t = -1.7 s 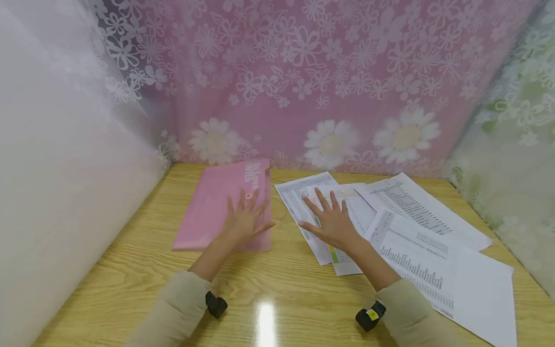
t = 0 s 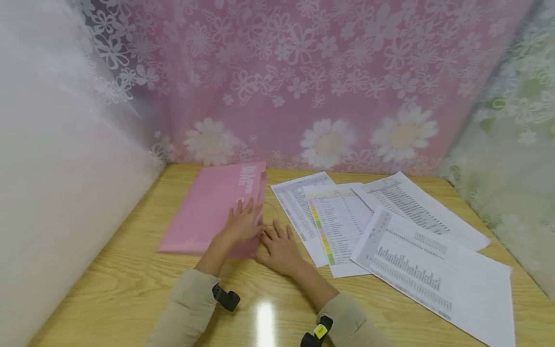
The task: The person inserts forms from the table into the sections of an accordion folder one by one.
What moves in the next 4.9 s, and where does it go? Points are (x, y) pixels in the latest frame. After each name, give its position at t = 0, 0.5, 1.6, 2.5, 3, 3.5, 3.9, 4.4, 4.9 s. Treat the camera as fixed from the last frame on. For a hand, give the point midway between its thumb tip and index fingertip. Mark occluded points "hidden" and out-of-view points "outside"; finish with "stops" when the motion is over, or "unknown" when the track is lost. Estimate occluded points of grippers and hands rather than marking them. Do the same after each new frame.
left hand: (269, 213) (252, 208) (219, 194) (214, 183) stops
right hand: (261, 241) (259, 241) (261, 239) (265, 233) (266, 230) unknown

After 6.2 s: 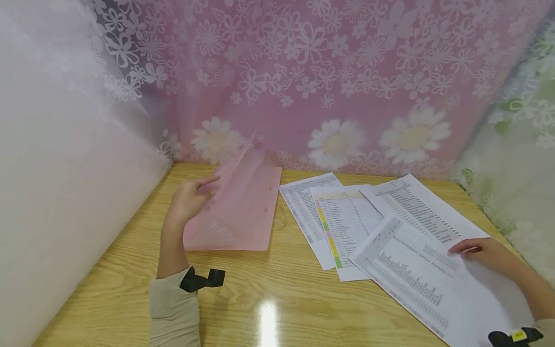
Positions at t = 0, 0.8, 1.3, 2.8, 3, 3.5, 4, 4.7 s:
white form with half-page gray table: (444, 282) (444, 284) (432, 276) (365, 221) (352, 212) (328, 188) (306, 179) (279, 181)
right hand: (459, 252) (459, 259) (453, 256) (400, 216) (389, 206) (368, 184) (349, 174) (323, 170)

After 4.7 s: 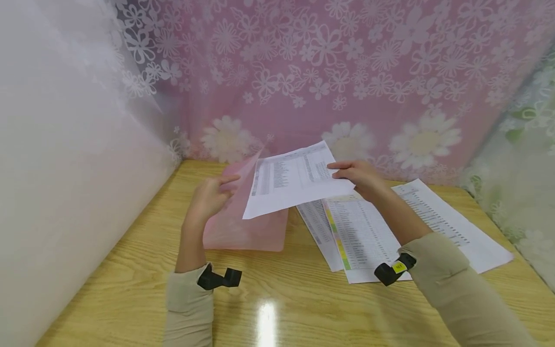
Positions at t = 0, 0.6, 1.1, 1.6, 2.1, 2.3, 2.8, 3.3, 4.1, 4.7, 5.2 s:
white form with half-page gray table: (295, 180) (283, 180) (277, 181) (272, 182) (267, 185) (265, 188) stops
right hand: (335, 171) (322, 169) (312, 171) (300, 175) (291, 179) (287, 181) (280, 183) (276, 185) (271, 191) (258, 199) (263, 191)

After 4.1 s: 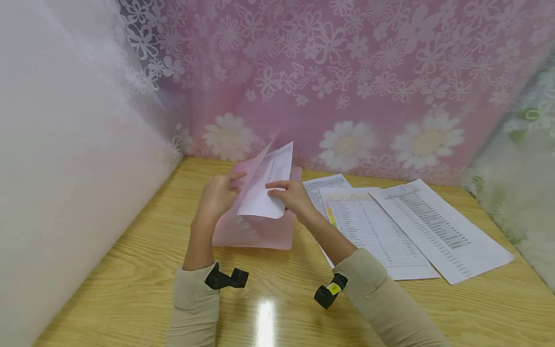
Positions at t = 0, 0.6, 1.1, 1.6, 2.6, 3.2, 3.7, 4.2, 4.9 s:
right hand: (273, 189) (260, 197) (266, 190) (274, 186) (279, 180) (272, 189) (274, 188) (279, 184) (281, 177)

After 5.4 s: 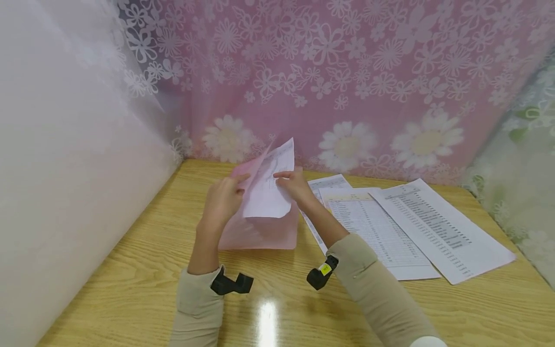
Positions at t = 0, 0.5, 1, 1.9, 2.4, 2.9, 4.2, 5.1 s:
white form with half-page gray table: (266, 184) (264, 184) (263, 184) (264, 186) (266, 183) (267, 178) (262, 175) (264, 172)
left hand: (252, 182) (249, 183) (249, 183) (246, 184) (242, 183) (242, 182) (246, 181) (234, 178)
right hand: (281, 179) (275, 181) (266, 202) (277, 179) (284, 177) (285, 173) (277, 179) (283, 175)

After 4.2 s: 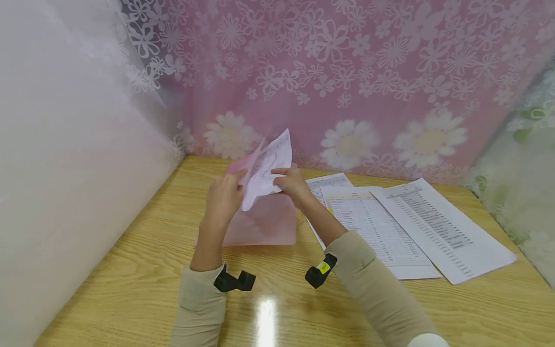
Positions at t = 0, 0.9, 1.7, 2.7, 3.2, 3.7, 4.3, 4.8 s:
pink accordion folder: (250, 208) (245, 207) (239, 212) (250, 205) stops
white form with half-page gray table: (265, 173) (266, 170) (269, 181) (277, 161) (270, 163) (266, 171) (261, 179) (258, 180)
left hand: (248, 179) (236, 176) (243, 192) (240, 177) stops
right hand: (279, 177) (285, 173) (292, 173) (311, 147) (299, 150) (286, 162) (273, 172) (266, 175)

